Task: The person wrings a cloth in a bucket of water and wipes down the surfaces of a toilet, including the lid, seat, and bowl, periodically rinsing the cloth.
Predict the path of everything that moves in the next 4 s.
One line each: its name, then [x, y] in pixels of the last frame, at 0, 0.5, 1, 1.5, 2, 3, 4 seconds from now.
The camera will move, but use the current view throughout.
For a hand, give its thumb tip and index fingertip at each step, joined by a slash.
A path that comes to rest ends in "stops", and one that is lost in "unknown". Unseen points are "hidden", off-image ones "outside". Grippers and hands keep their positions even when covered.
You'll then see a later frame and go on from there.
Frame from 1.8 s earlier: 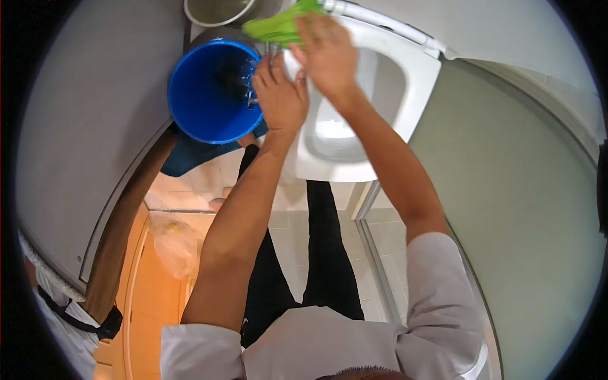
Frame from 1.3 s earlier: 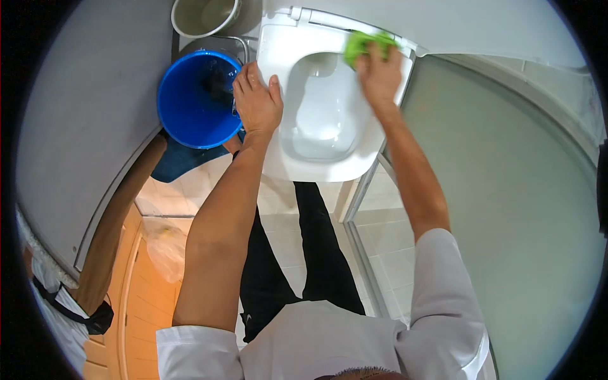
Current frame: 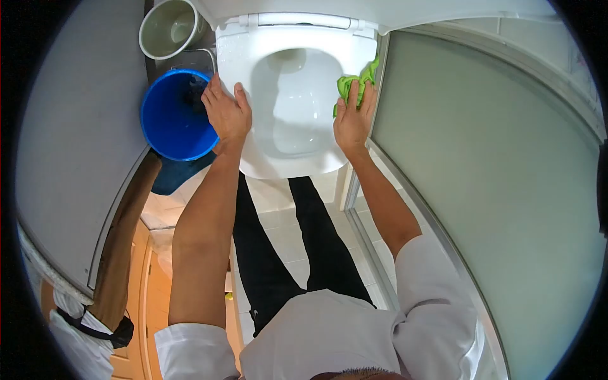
green cleaning cloth: [355, 85] [354, 105] [264, 39] [269, 39] outside hidden hidden
left hand: [240, 81]/[215, 71] [238, 82]/[217, 72] [224, 85]/[218, 74] stops
right hand: [342, 86]/[359, 68] [340, 104]/[359, 87] [248, 67]/[251, 44] [268, 56]/[257, 41] outside unknown

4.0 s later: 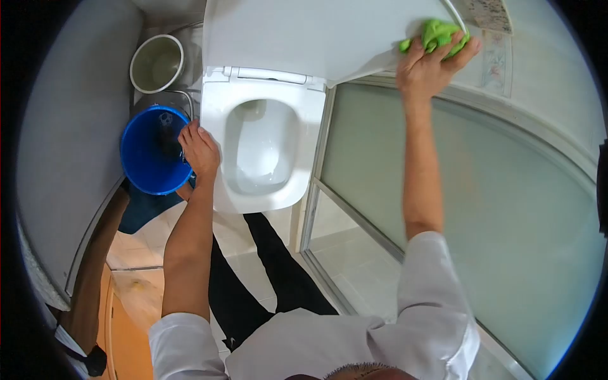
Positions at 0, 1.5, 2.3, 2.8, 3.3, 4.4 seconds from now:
green cleaning cloth: [437, 36] [219, 59] [204, 45] [202, 62] [179, 166] [220, 88]
white toilet lid: [318, 30] [318, 30] [318, 30] [325, 14] [257, 128] [251, 181]
left hand: [201, 126]/[197, 117] [200, 126]/[197, 118] [199, 126]/[196, 118] [203, 126]/[197, 118] [198, 141]/[205, 123] [185, 192]/[218, 170]
right hand: [398, 36]/[434, 21] [238, 56]/[220, 52] [222, 43]/[197, 31] [212, 41]/[203, 37] [208, 171]/[181, 139] [224, 113]/[215, 94]

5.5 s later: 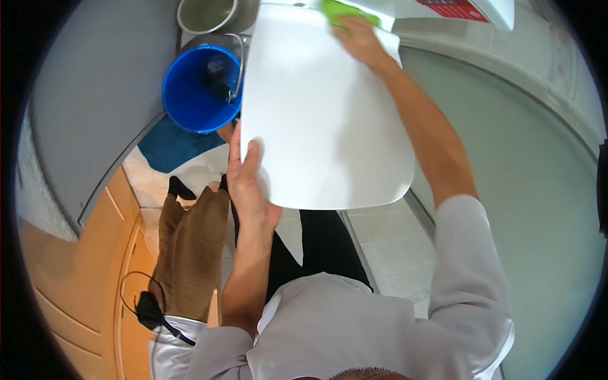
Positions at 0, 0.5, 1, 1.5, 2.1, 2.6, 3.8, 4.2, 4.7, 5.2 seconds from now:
green cleaning cloth: [346, 12] [364, 27] [389, 149] [365, 210] [328, 202] [337, 173] [303, 82] [236, 9] [233, 1] [334, 10]
white toilet lid: [323, 112] [297, 109] [319, 120] [325, 113] [321, 112] [304, 105] [294, 101] [285, 100] [285, 98] [292, 97]
left hand: [259, 136]/[249, 116] [225, 138]/[218, 121] [226, 143]/[225, 120] [216, 130]/[228, 111] [227, 124]/[236, 107] [221, 134]/[245, 119] [214, 135]/[231, 117] [214, 135]/[229, 119] stops
right hand: [337, 27]/[338, 17] [363, 44]/[376, 33] [385, 139]/[377, 134] [365, 191]/[356, 189] [335, 182]/[329, 168] [296, 166]/[322, 148] [287, 99]/[284, 81] [250, 6]/[254, 1] outside [323, 24]/[328, 13]

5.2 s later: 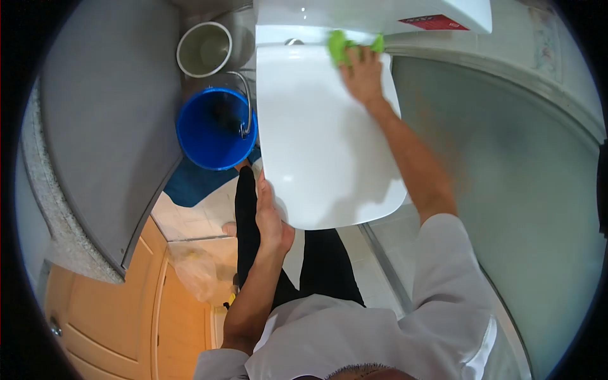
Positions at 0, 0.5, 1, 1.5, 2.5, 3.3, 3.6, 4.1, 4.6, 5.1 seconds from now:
green cleaning cloth: [350, 46] [402, 102] [393, 200] [304, 175] [234, 116] [226, 129] [223, 118] [224, 121] [304, 79] [257, 93]
white toilet lid: [328, 135] [328, 129] [329, 38] [394, 15] [438, 19] stops
left hand: [264, 177]/[270, 161] [283, 176]/[275, 146] [253, 41]/[293, 40] outside/[277, 1] [227, 111]/[223, 104] [232, 121]/[231, 122] [215, 107]/[222, 110] [214, 102]/[219, 108] [252, 96]/[258, 83] [268, 133]/[260, 126]
right hand: [342, 60]/[345, 49] [414, 103]/[416, 101] [402, 191]/[404, 178] [305, 143]/[301, 154] [224, 158]/[229, 155] [220, 135]/[219, 128] [219, 135]/[223, 133] [222, 132]/[233, 126] [306, 87]/[310, 69] [259, 107]/[254, 95]

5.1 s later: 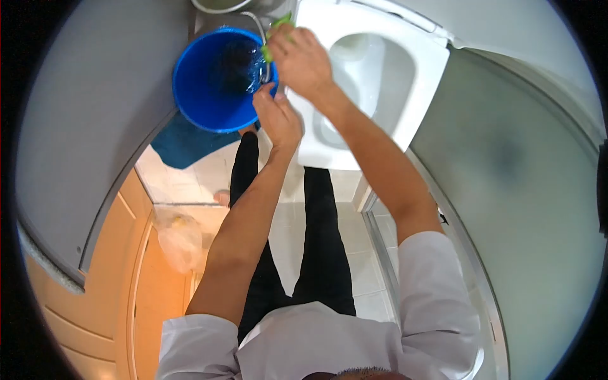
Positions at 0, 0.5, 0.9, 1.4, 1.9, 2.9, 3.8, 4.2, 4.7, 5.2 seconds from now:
green cleaning cloth: [275, 36] outside outside outside [316, 38] [444, 69] [428, 49] [369, 190] [377, 198] [378, 203]
white toilet lid: [503, 28] [503, 28] [503, 28] [503, 28] [503, 28] [503, 28] [503, 28] [503, 28] outside [395, 25]
left hand: [281, 91]/[272, 81] [303, 79]/[293, 67] [305, 77]/[298, 64] [304, 82]/[295, 69] [253, 47]/[253, 36] [309, 38]/[284, 18] [299, 45]/[273, 26] [296, 28]/[266, 8] unknown
right hand: [275, 55]/[271, 38] [331, 10]/outside outside [325, 14]/outside [299, 65]/[309, 33] [430, 80]/[446, 69] [427, 48]/[420, 47] [381, 178]/[380, 177] [389, 195]/[383, 195] [391, 200]/[386, 199]

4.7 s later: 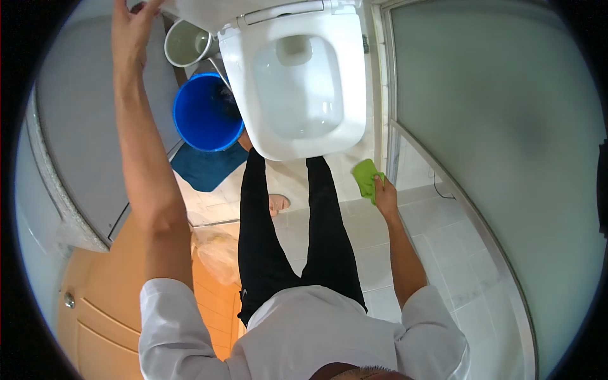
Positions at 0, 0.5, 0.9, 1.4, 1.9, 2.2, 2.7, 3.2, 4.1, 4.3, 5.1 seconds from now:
green cleaning cloth: [367, 179] [365, 182] [431, 155] outside [222, 13] outside outside outside [242, 67] [226, 19] [247, 100]
white toilet lid: [209, 9] [287, 21] [305, 100] [308, 87] [305, 77] stops
left hand: outside [174, 54]/[174, 46] [227, 124]/[228, 106] [245, 128]/[255, 116] [255, 118]/[258, 98] [264, 80]/[251, 62] [260, 81]/[250, 63] [257, 81]/[249, 64] [240, 139]/[243, 137] [261, 147]/[258, 141] [248, 154]/[248, 148]
right hand: [377, 173]/[376, 176] [375, 176]/[375, 177] [439, 150]/[436, 146] outside [219, 11]/[222, 7] outside outside outside [243, 63]/[242, 57] [238, 49]/[232, 41] [255, 102]/[251, 98]

